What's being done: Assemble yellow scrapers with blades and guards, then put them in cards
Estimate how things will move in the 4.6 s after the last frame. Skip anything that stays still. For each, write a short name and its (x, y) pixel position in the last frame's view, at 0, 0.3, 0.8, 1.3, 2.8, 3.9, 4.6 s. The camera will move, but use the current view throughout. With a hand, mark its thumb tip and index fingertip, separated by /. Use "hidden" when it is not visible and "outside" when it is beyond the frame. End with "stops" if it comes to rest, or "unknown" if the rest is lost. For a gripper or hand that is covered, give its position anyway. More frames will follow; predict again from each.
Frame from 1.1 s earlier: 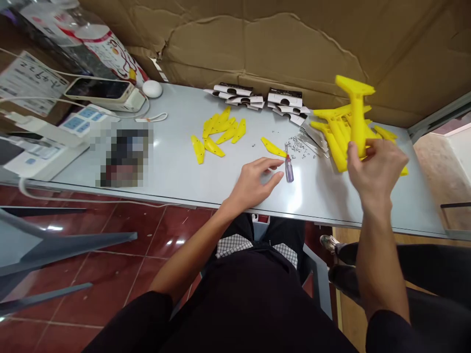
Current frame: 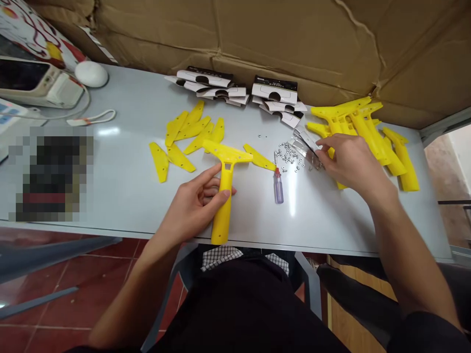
yellow scraper handle: (224, 188) (229, 183) (228, 185) (227, 189) (226, 204) (238, 189) (240, 191)
small purple screwdriver: (278, 183) (278, 183) (278, 183) (278, 183) (278, 183) (297, 167) (310, 182)
metal scraper blade: hidden hidden (305, 138) (256, 158) (241, 159) (246, 146) (248, 148)
left hand: (234, 189)/(228, 166) (236, 184)/(232, 160) (238, 189)/(233, 161) (232, 197)/(240, 168) (230, 167)/(234, 157) (232, 143)/(232, 150) (235, 145)/(234, 152)
right hand: (319, 152)/(314, 149) (315, 153)/(316, 157) (323, 146)/(318, 153) (256, 161)/(257, 158) (245, 166)/(249, 165) (295, 170)/(291, 167) (297, 159)/(297, 156)

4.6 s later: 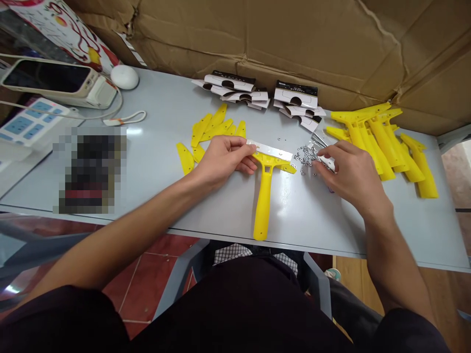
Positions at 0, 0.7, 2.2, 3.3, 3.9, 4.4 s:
yellow scraper handle: (265, 192) (270, 202) (276, 203) (275, 205) (276, 206) (279, 208)
metal scraper blade: (271, 151) (275, 161) (276, 162) (277, 163) (282, 162) (281, 161)
yellow blade clamp plate: (241, 130) (241, 130) (237, 130) (261, 147) (277, 167) (280, 170)
left hand: (259, 148)/(257, 154) (264, 158)/(265, 164) (230, 141)/(236, 125) (255, 145)/(254, 131) (271, 155)/(267, 159) (271, 163)/(265, 153)
right hand: (316, 163)/(315, 159) (286, 171)/(289, 169) (292, 167)/(294, 169) (291, 167)/(293, 171) (292, 167)/(291, 169) (292, 167)/(296, 163)

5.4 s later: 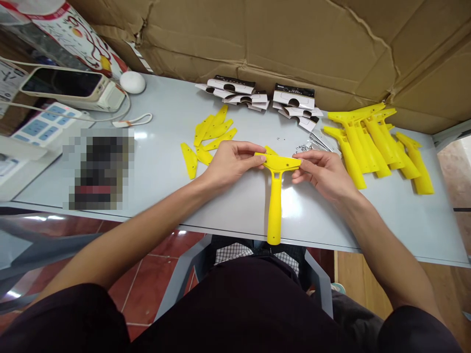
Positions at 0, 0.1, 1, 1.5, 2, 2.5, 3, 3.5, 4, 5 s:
metal scraper blade: hidden hidden (280, 156) (265, 155) (269, 155) (274, 155) (278, 155) stops
left hand: (268, 158)/(267, 153) (267, 159)/(266, 152) (262, 149)/(264, 152) (264, 145)/(266, 146) (261, 154)/(256, 147) (262, 154)/(266, 146) (263, 152)/(263, 151) (264, 152)/(264, 150) (264, 156)/(262, 145) (264, 157)/(265, 165)

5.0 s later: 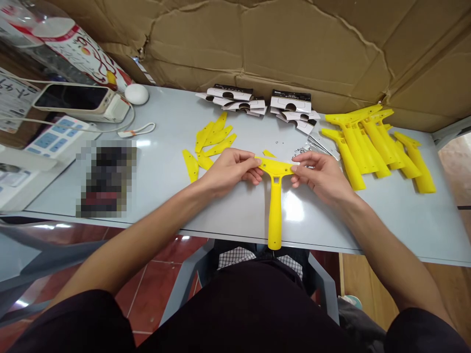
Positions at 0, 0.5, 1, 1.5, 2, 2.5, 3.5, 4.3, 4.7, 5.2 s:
metal scraper blade: (277, 161) (278, 161) (277, 161) (274, 162) (273, 162) (272, 158) (278, 166) (269, 165) stops
small silver screw: hidden hidden hidden hidden hidden hidden (299, 165) (271, 173) stops
left hand: (263, 162)/(264, 170) (265, 163)/(264, 172) (267, 162)/(265, 169) (261, 162)/(262, 170) (260, 162)/(259, 169) (257, 159)/(257, 168) (267, 165)/(267, 175) (272, 169)/(274, 177) stops
right hand: (290, 167)/(294, 162) (288, 169)/(291, 163) (287, 169)/(288, 167) (316, 151)/(314, 150) (319, 171)/(315, 173) (329, 173)/(322, 171) (302, 165)/(299, 168) (277, 173)/(272, 176) (285, 176)/(266, 177) (283, 177)/(267, 174)

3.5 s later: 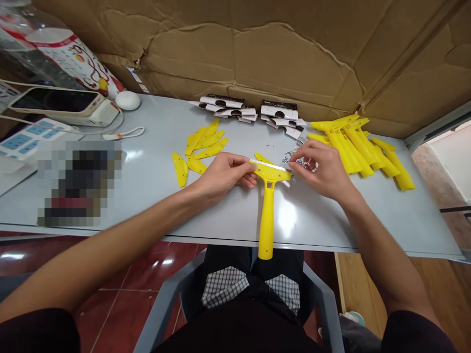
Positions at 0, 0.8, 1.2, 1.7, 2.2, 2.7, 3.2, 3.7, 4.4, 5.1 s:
yellow scraper handle: (268, 209) (273, 210) (271, 211) (270, 210) (267, 202) (267, 201) (267, 202) (266, 202) (265, 201) (262, 194)
metal scraper blade: (269, 165) (261, 164) (260, 164) (259, 163) (268, 159) (266, 158) (267, 159) (267, 158) (268, 159) (271, 154)
yellow blade clamp plate: (271, 173) (271, 172) (268, 173) (267, 173) (268, 166) (267, 165) (268, 166) (268, 166) (268, 166) (270, 161)
small silver screw: (289, 163) (263, 171) (260, 171) (260, 170) (257, 165) (256, 165) (257, 165) (257, 164) (259, 163) (261, 157)
left hand: (259, 165)/(259, 174) (264, 168)/(265, 175) (262, 167)/(264, 175) (261, 167)/(263, 176) (256, 161)/(258, 167) (254, 159)/(254, 168) (255, 160)/(256, 169) (257, 159)/(258, 167) (257, 159)/(259, 166) (258, 155)/(254, 144)
right hand: (292, 163)/(290, 166) (268, 171)/(263, 174) (276, 175)/(258, 175) (275, 175)/(258, 172) (288, 161)/(285, 158) (307, 160)/(301, 162) (300, 160)/(293, 164) (277, 165)/(280, 163) (279, 167)/(281, 162) (281, 164)/(285, 158)

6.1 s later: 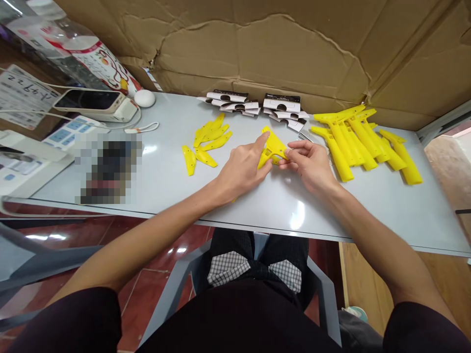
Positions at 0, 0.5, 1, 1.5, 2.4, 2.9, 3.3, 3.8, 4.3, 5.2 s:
yellow scraper handle: (265, 157) (258, 154) (261, 161) (260, 164) (236, 169) (238, 172) (241, 174) (244, 178) stops
metal scraper blade: hidden hidden hidden hidden (261, 131) (265, 137) (265, 138) (269, 145) stops
yellow blade clamp plate: (275, 143) (271, 141) (273, 151) (271, 155) (259, 138) (263, 145) (263, 146) (266, 151) stops
small silver screw: hidden hidden hidden hidden hidden (289, 154) (280, 159) stops
left hand: (268, 161)/(271, 141) (263, 161)/(269, 141) (261, 167)/(267, 147) (257, 169)/(264, 150) (256, 158)/(248, 161) (257, 164)/(249, 170) (261, 168)/(251, 168) (266, 177)/(255, 174) (267, 177)/(255, 176) (266, 174)/(255, 171)
right hand: (281, 152)/(289, 147) (282, 142)/(284, 144) (278, 149)/(280, 149) (271, 154)/(277, 155) unknown

